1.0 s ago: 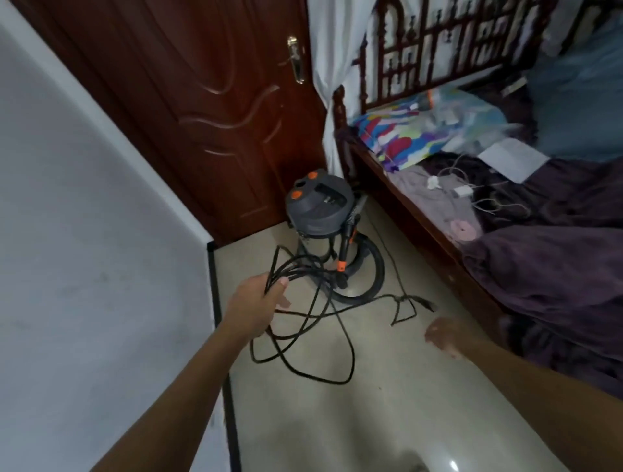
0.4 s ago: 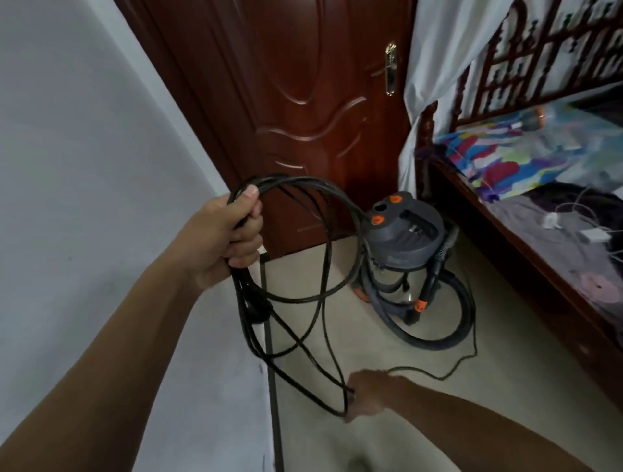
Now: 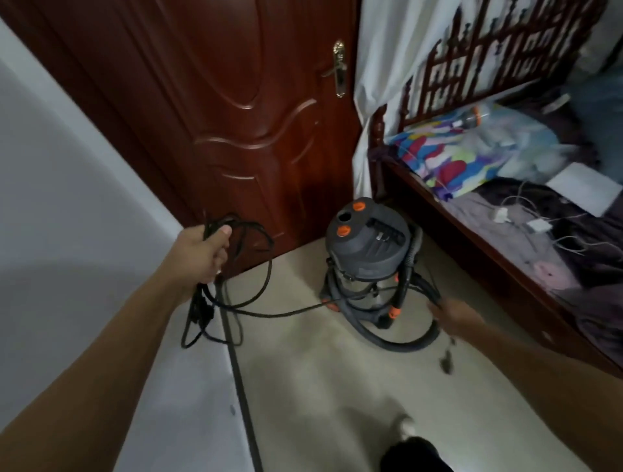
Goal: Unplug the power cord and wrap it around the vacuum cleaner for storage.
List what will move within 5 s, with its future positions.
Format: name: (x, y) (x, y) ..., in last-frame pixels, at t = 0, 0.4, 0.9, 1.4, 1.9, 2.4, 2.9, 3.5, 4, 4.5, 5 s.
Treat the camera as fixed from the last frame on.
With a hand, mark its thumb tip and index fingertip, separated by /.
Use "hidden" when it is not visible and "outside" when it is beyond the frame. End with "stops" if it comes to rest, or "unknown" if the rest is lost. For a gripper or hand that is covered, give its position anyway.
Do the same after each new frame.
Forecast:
black power cord: (226, 277) (312, 236) (271, 182) (279, 163) (322, 190) (345, 183) (364, 207) (366, 220) (387, 267) (425, 363) outside
grey canister vacuum cleaner: (368, 261) (368, 261) (368, 261) (368, 261) (368, 261) (368, 261) (375, 258) (372, 271) (393, 315) (422, 406) outside
left hand: (226, 228)/(224, 247) (302, 207)/(310, 212) (269, 144)/(265, 142) (284, 155)/(284, 158) (336, 182)/(329, 187) (373, 164)/(357, 176) (374, 197)/(377, 198) (366, 210)/(376, 203) (384, 254)/(397, 252) (435, 344)/(449, 348) outside
right hand: (428, 305)/(434, 318) (324, 216)/(328, 218) (403, 225)/(406, 231) (340, 187)/(341, 192) (361, 193)/(369, 184) (370, 190)/(359, 195) (367, 204)/(370, 219) (356, 229)/(365, 242) (385, 270)/(393, 293) (411, 369)/(409, 397) outside

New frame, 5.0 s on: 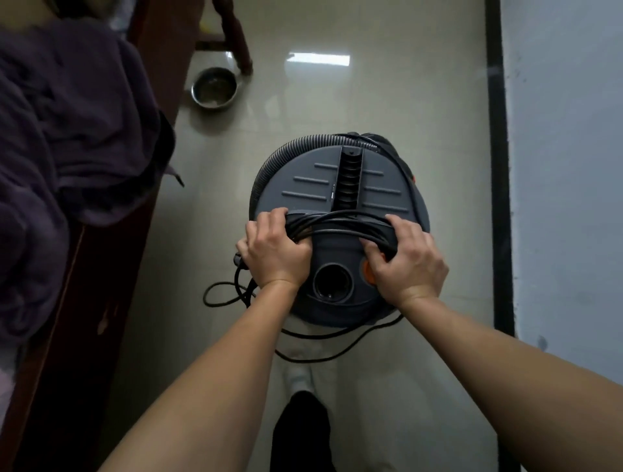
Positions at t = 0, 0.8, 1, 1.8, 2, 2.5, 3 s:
black power cord: (338, 229) outside outside outside outside outside outside
grey canister vacuum cleaner: (341, 226) (348, 71) (342, 47) outside outside outside outside
left hand: (301, 231)/(286, 213) outside outside outside outside outside outside
right hand: (368, 239)/(388, 216) outside outside outside outside outside outside

